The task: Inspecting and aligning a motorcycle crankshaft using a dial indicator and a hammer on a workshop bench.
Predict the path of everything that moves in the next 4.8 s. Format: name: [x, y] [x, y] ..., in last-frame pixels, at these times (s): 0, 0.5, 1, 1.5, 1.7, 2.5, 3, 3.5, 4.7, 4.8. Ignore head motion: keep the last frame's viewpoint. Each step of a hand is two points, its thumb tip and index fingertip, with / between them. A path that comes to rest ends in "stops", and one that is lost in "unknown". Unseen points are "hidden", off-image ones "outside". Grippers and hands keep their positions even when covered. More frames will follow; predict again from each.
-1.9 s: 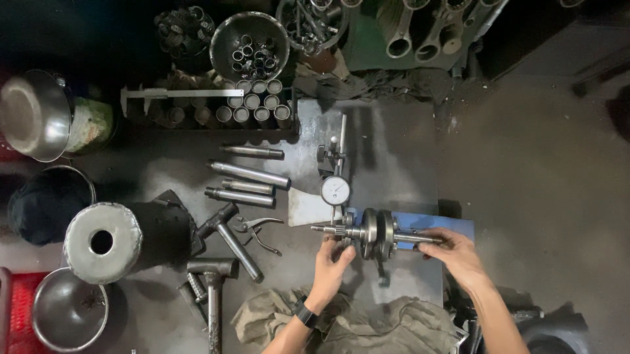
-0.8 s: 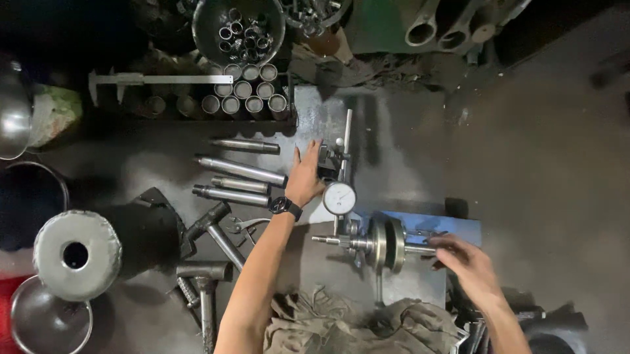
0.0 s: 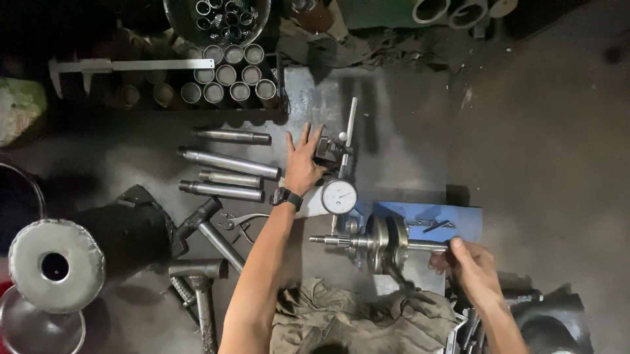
steel crankshaft with connecting rod: [386, 244] [384, 241] [386, 240] [384, 239] [384, 234] [380, 225] [381, 228] [378, 227] [371, 222] [372, 222]
left hand: [326, 168]/[322, 126] [326, 166]/[321, 125] [328, 166]/[321, 125] [323, 165]/[318, 125] [321, 171]/[308, 132] [351, 245]/[342, 218] [350, 246]/[346, 226] [348, 246]/[346, 230] [329, 231]/[330, 225] [328, 227]/[332, 222]
right hand: [456, 239]/[440, 249] [440, 238]/[435, 248] [437, 256]/[435, 224] [451, 236]/[435, 232] [452, 232]/[435, 228] [436, 229]/[430, 230] [442, 226]/[428, 222] [433, 230]/[428, 232] [414, 209]/[406, 197] [394, 214]/[394, 197]

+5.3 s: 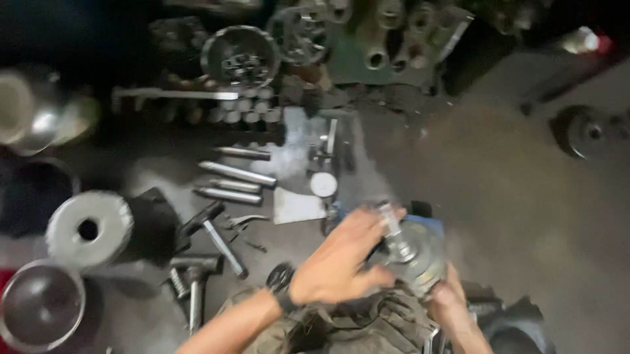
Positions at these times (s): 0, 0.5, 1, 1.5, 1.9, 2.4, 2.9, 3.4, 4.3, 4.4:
steel crankshaft with connecting rod: [413, 256] [268, 315] outside outside [120, 313] [115, 319] [115, 327] outside [375, 268] [407, 247]
large metal hammer: [197, 288] [197, 288] [212, 320] [230, 287] [234, 252] [130, 294] [130, 287] [223, 280] [205, 288] [205, 288]
left hand: [394, 281]/[397, 215] [242, 324]/[255, 326] outside outside [103, 335]/[117, 334] [100, 340]/[119, 328] [104, 349]/[123, 335] outside [312, 267]/[317, 208] [342, 259]/[336, 209]
right hand: [432, 289]/[427, 247] [305, 287]/[289, 254] [196, 340]/[210, 332] [225, 311]/[228, 303] [205, 274]/[201, 257] [97, 321]/[83, 298] [97, 313]/[103, 308] [208, 298]/[209, 265] [388, 278]/[389, 253] [428, 259]/[431, 242]

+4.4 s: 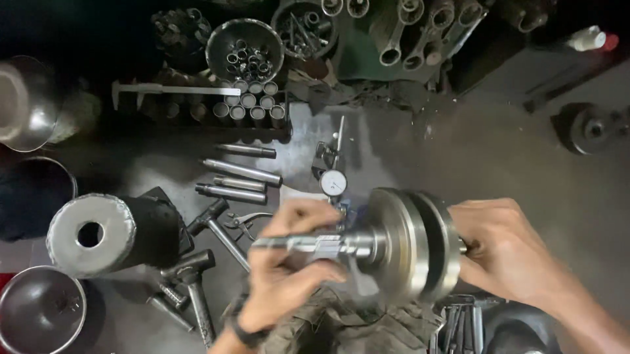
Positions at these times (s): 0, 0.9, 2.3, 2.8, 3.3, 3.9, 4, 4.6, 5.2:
steel crankshaft with connecting rod: [408, 246] [377, 219] [377, 224] [377, 224] [375, 225] stops
left hand: [342, 262]/[335, 211] [339, 223]/[338, 224] [355, 235]/[350, 226] [355, 234]/[351, 228] [354, 235]/[350, 230] [350, 237]/[342, 222] [351, 238]/[342, 223] [353, 239]/[345, 227] [353, 240]/[345, 227]
right hand: [431, 257]/[433, 240] [403, 229]/[409, 222] [419, 234]/[417, 226] [418, 230]/[414, 232] [423, 222]/[413, 227] [417, 232]/[412, 222] [420, 225]/[410, 220] [424, 217]/[411, 224] [418, 231]/[413, 235]

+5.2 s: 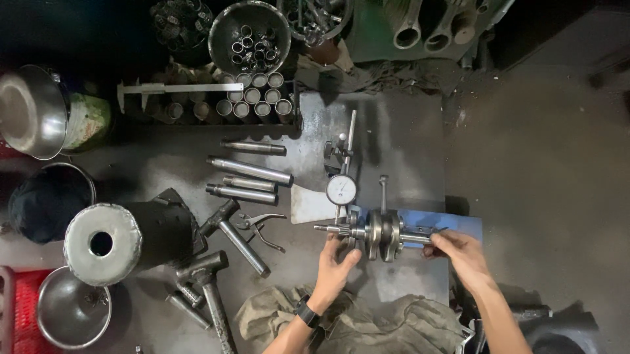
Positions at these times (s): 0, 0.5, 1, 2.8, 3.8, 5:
steel crankshaft with connecting rod: [382, 235] [381, 233] [380, 234] [409, 242] outside [391, 250]
left hand: [360, 252]/[353, 234] [358, 251]/[352, 236] [356, 250]/[352, 236] [429, 284]/[431, 271] [406, 283]/[408, 262] [353, 256]/[350, 253]
right hand: [434, 237]/[428, 241] [434, 239]/[427, 227] [433, 235]/[427, 240] [466, 259]/[444, 225] outside [429, 264]/[429, 247]

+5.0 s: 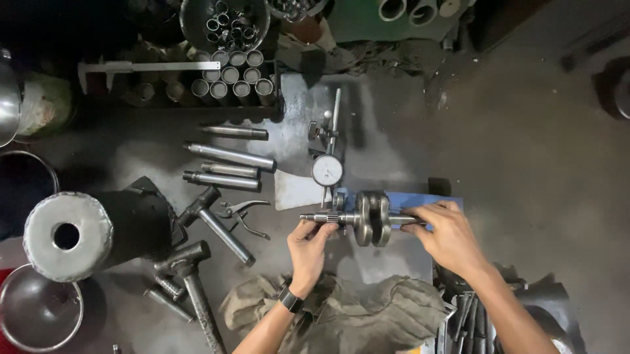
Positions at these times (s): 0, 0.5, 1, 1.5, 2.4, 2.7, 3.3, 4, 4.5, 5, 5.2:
steel crankshaft with connecting rod: [372, 218] [371, 219] [368, 220] [365, 218] [364, 220] [363, 219] [364, 219] [364, 217] [365, 217] [362, 215] [355, 218]
right hand: [408, 229]/[408, 212] [404, 232]/[406, 212] [420, 219]/[414, 227] [415, 224]/[410, 217] [414, 220]/[410, 223] [410, 225]/[407, 216] [411, 229]/[409, 214] [426, 205]/[412, 213] [425, 205]/[411, 212] [385, 200]/[395, 170] [357, 197]/[374, 164]

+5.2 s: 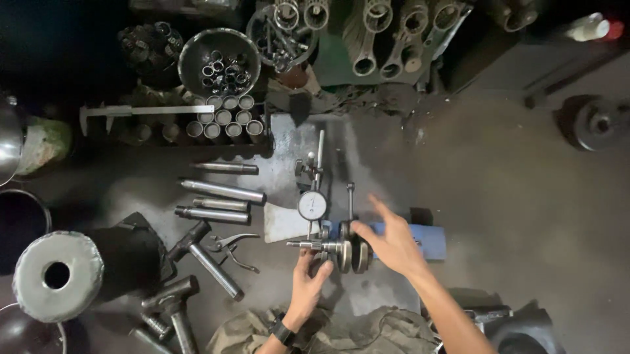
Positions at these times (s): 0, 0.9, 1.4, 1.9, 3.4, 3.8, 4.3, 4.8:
steel crankshaft with connecting rod: [352, 248] [370, 276] [359, 251] [355, 241] [354, 254] stops
left hand: [330, 264]/[325, 248] [328, 211]/[368, 221] [309, 237]/[317, 224] [315, 246]/[317, 248] [335, 274]/[327, 248] stops
right hand: [355, 227]/[370, 196] [402, 268]/[390, 253] [396, 281]/[399, 261] [390, 250]/[390, 237] [397, 258]/[392, 252] [394, 262]/[392, 252] [396, 255]/[391, 252] [398, 248]/[392, 256]

